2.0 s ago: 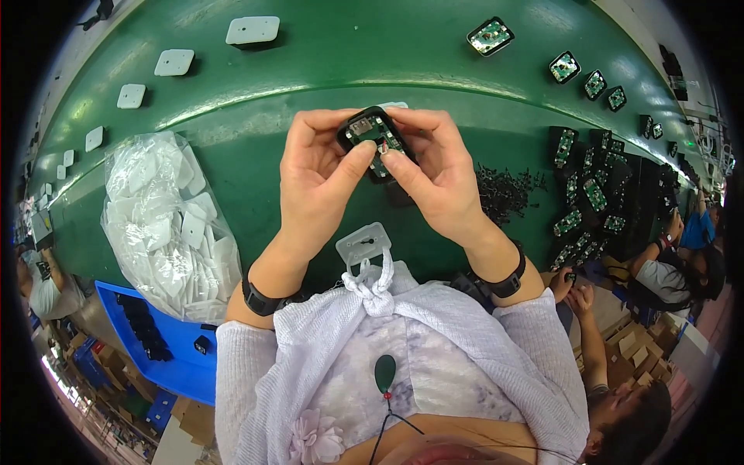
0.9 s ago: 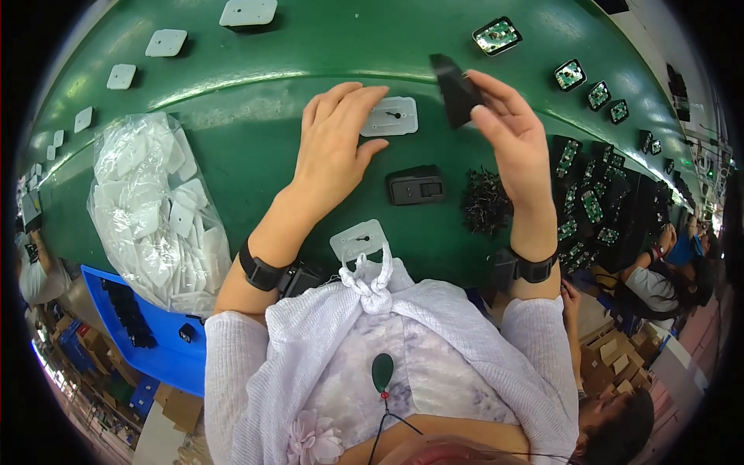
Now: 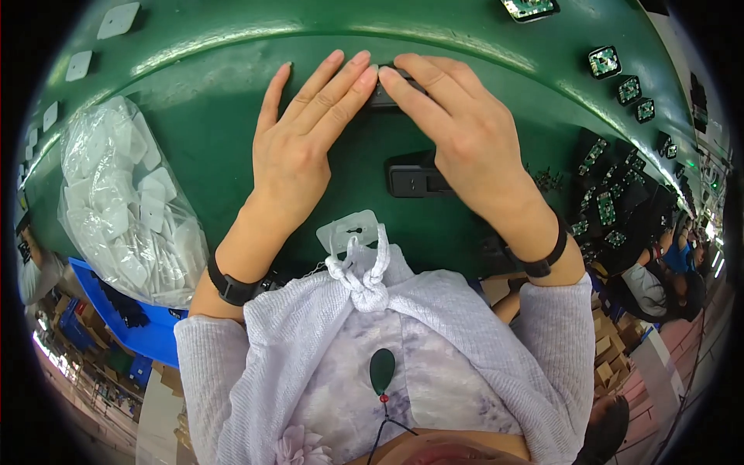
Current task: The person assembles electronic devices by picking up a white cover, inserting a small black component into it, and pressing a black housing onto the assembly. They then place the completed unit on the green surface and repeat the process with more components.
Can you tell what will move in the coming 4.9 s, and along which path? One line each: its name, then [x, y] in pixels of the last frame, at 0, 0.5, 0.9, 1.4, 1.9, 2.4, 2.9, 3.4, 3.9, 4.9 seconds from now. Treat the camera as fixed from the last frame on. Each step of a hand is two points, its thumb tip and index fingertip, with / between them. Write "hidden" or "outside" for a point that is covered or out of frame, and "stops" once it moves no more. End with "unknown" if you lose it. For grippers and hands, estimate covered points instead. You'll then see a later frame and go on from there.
black housing with circuit board: [389, 90] [394, 68] [371, 70] [362, 64] [328, 52] outside outside stops
white plastic cover: [390, 89] [388, 91] [390, 94] [379, 92] [329, 55] outside outside stops
white plastic cover: [348, 232] [348, 232] [348, 232] [348, 232] [348, 232] [348, 232] [348, 232] [353, 227] [326, 145] [368, 172]
small black pin: [355, 230] [355, 230] [355, 230] [355, 230] [355, 230] [355, 230] [355, 230] [350, 231] [331, 151] [372, 176]
left hand: [319, 116]/[372, 73] [357, 87]/[362, 43] [377, 110]/[371, 92] [373, 108]/[371, 91] [333, 82]/[343, 65] [326, 155]/[318, 124] [374, 210]/[372, 154] [343, 232]/[348, 197] [329, 148]/[333, 127] [340, 169]/[355, 130]
right hand: [431, 108]/[392, 75] [416, 66]/[395, 30] [398, 91]/[399, 35] [381, 84]/[388, 26] [329, 42]/outside outside [485, 35]/[486, 12] [486, 161]/[494, 152] [498, 154]/[503, 146] [476, 118]/[477, 106]

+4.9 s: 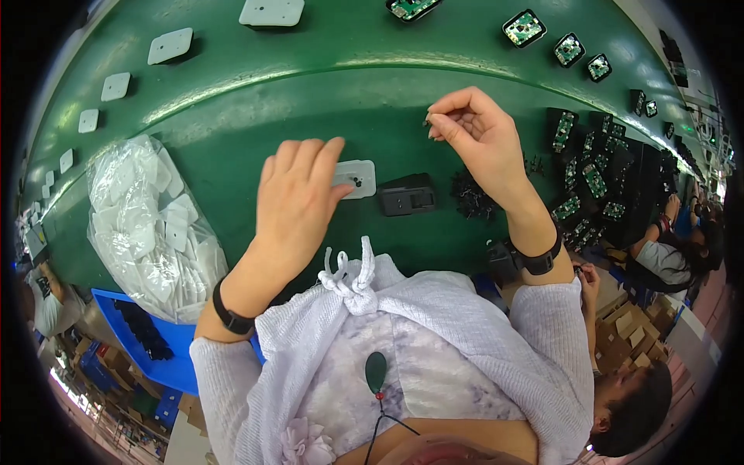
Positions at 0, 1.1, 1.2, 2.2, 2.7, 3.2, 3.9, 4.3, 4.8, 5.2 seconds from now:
white plastic cover: [351, 180] [356, 129] [358, 124] [351, 118] [357, 132] [346, 110] [330, 116] [344, 120] stops
black housing with circuit board: [413, 7] [413, 7] [413, 7] [413, 7] [413, 7] [413, 7] [414, 72] [400, 86] [335, 123] [341, 118]
small black pin: [427, 120] [369, 138] [367, 137] [351, 129] [354, 138] [336, 110] [331, 111] [354, 116] hidden hidden
left hand: [332, 185]/[337, 149] [353, 156]/[363, 135] [346, 153]/[360, 129] [343, 145]/[344, 128] [345, 144]/[340, 141] [310, 104]/[321, 101] [338, 133]/[316, 95] [327, 136]/[338, 91] [303, 142]/[332, 102] [318, 147]/[339, 103]
right hand: [434, 120]/[434, 109] [378, 141]/[381, 124] [382, 138]/[384, 125] [367, 128]/[375, 126] [373, 133]/[392, 99] [364, 90]/[369, 71] [427, 84]/[425, 61] [428, 108]/[421, 68] [372, 132]/[344, 105] [382, 124]/[352, 98]

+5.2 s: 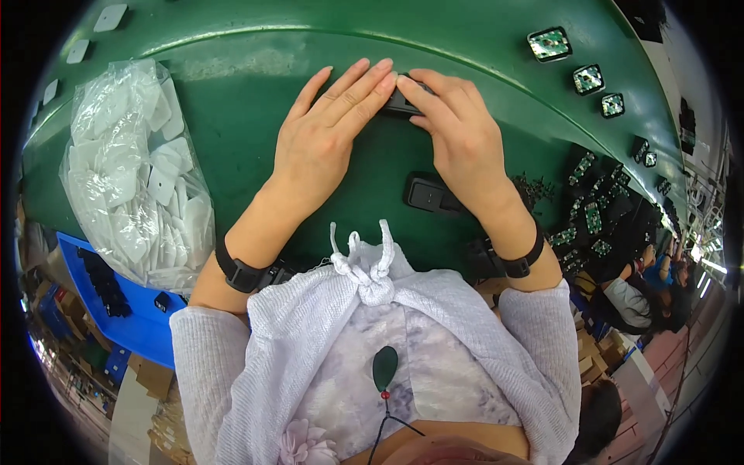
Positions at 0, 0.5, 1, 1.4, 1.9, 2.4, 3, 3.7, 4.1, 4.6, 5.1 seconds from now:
white plastic cover: [417, 109] [428, 116] [428, 131] outside outside outside stops
black housing with circuit board: [402, 98] [421, 99] [418, 110] outside outside outside stops
white plastic cover: hidden hidden hidden hidden [173, 162] [141, 174] [392, 109] [438, 96] [433, 115] [419, 104] [423, 105]
small black pin: hidden hidden hidden hidden hidden hidden hidden [438, 118] [431, 120] [419, 116] [413, 118]
left hand: [352, 119]/[393, 81] [403, 118]/[396, 97] [410, 131]/[405, 107] [236, 107]/[235, 84] [169, 195]/[156, 172] [139, 185]/[131, 169] [381, 126]/[399, 104] [419, 123]/[435, 104] [417, 125]/[430, 115] [406, 125]/[407, 102] [412, 124]/[413, 117]
right hand: [426, 115]/[410, 80] [427, 110]/[426, 54] [424, 113]/[428, 59] outside outside [523, 117]/[527, 108] [486, 146]/[488, 128] [446, 124]/[452, 112] [443, 127]/[449, 112] [435, 127]/[442, 123] [425, 123]/[434, 120]

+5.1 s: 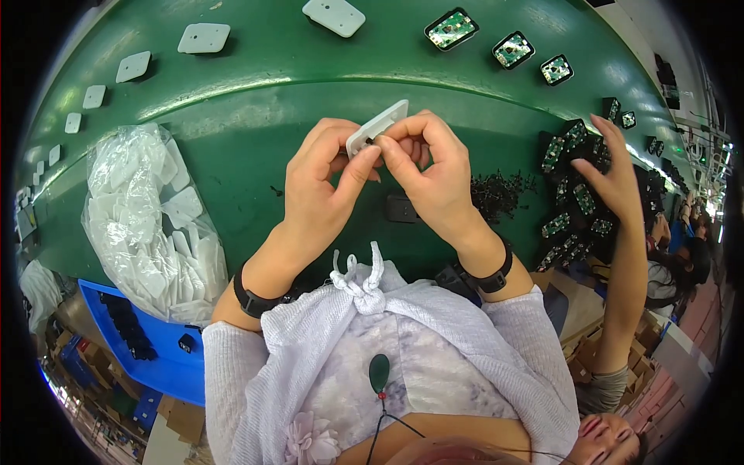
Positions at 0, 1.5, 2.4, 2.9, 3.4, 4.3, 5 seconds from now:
black housing with circuit board: [451, 28] [430, 45] [372, 137] [365, 138] [376, 108] [393, 36] [364, 37]
white plastic cover: [377, 128] [356, 135] hidden hidden [390, 126] [395, 20] [366, 20]
white plastic cover: hidden hidden hidden hidden hidden [181, 209] [200, 190]
small black pin: [370, 141] [352, 127] hidden hidden hidden hidden hidden
left hand: [369, 146]/[370, 140] [363, 161]/[346, 103] [323, 154]/[350, 117] [334, 163]/[354, 126] [366, 144]/[370, 138] [179, 230]/[172, 198] [197, 202]/[178, 168]
right hand: [382, 143]/[390, 139] [435, 53]/[433, 33] [400, 152]/[378, 125] [395, 148]/[369, 126] [394, 129]/[385, 86] [387, 12]/[377, 4] [510, 163]/[519, 159]

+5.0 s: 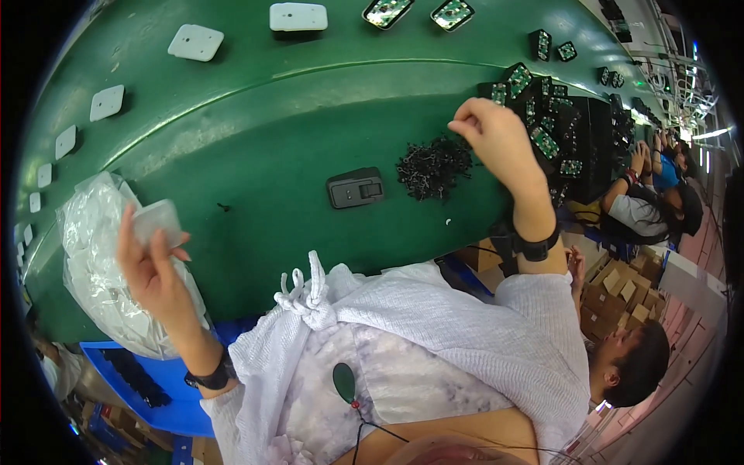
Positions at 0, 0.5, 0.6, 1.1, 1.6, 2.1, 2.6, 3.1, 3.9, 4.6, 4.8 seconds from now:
black housing with circuit board: [387, 10] [387, 10] [387, 10] [387, 10] [387, 10] [387, 10] [387, 10] [387, 10] [387, 10] [387, 10] [336, 13]
white plastic cover: [156, 224] [368, 177] [358, 192] [323, 154] [352, 120] [317, 123] [315, 135] [309, 130] [301, 146] [279, 138] [297, 129]
black housing shell: [356, 188] [359, 210] [355, 225] stops
small black pin: hidden hidden hidden hidden [360, 134] [335, 138] [312, 142] [306, 146] [307, 151] [278, 134] [295, 121]
left hand: [155, 236]/[132, 209] [358, 189]/[360, 172] [349, 199]/[352, 181] [315, 162]/[321, 140] [364, 146]/[360, 130] [321, 151]/[325, 133] [304, 155]/[307, 143] [298, 152]/[304, 144] [298, 154]/[297, 156] [267, 115]/[276, 108] [291, 110]/[297, 88]
right hand: [455, 123]/[464, 117] [444, 136]/[447, 129] [447, 135]/[449, 129] [453, 136]/[452, 126] [369, 126]/[380, 108] [340, 137]/[343, 133] [329, 143]/[333, 140] [321, 147]/[332, 145] [323, 146]/[338, 126] [346, 11]/outside outside

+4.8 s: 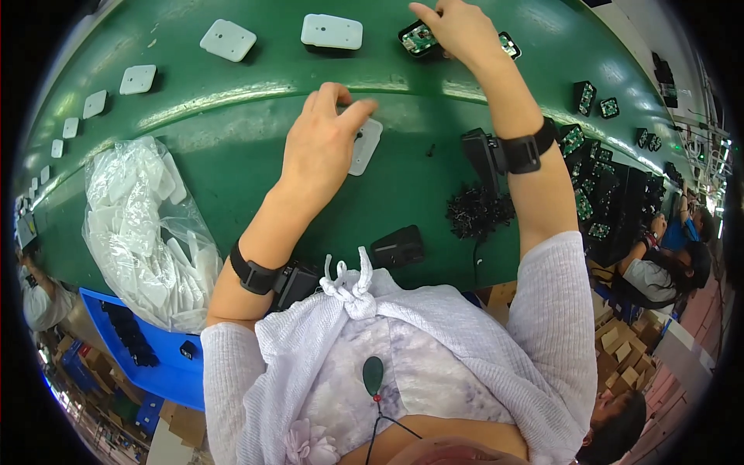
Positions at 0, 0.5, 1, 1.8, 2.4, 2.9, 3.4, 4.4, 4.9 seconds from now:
black housing with circuit board: [421, 37] [430, 100] [352, 143] [349, 133] [367, 36] [357, 45] stops
white plastic cover: [363, 145] [358, 142] [355, 150] [350, 167] [375, 45] [359, 32] stops
white plastic cover: hidden hidden hidden hidden [193, 248] [198, 241] [202, 244] [355, 184] [353, 175]
left hand: [358, 123]/[368, 103] [341, 152]/[359, 110] [313, 163]/[341, 128] [351, 163]/[358, 145] [179, 250]/[172, 245] [198, 252]/[185, 251] [204, 263]/[195, 247] [349, 191]/[354, 176] [348, 180]/[349, 157]
right hand: [422, 19]/[444, 10] [439, 120]/[437, 88] [377, 153]/[355, 128] [370, 146]/[366, 99] [392, 27]/[384, 5] [406, 33]/[407, 14] [440, 145]/[438, 136] [372, 178]/[370, 155] [368, 168]/[374, 159]

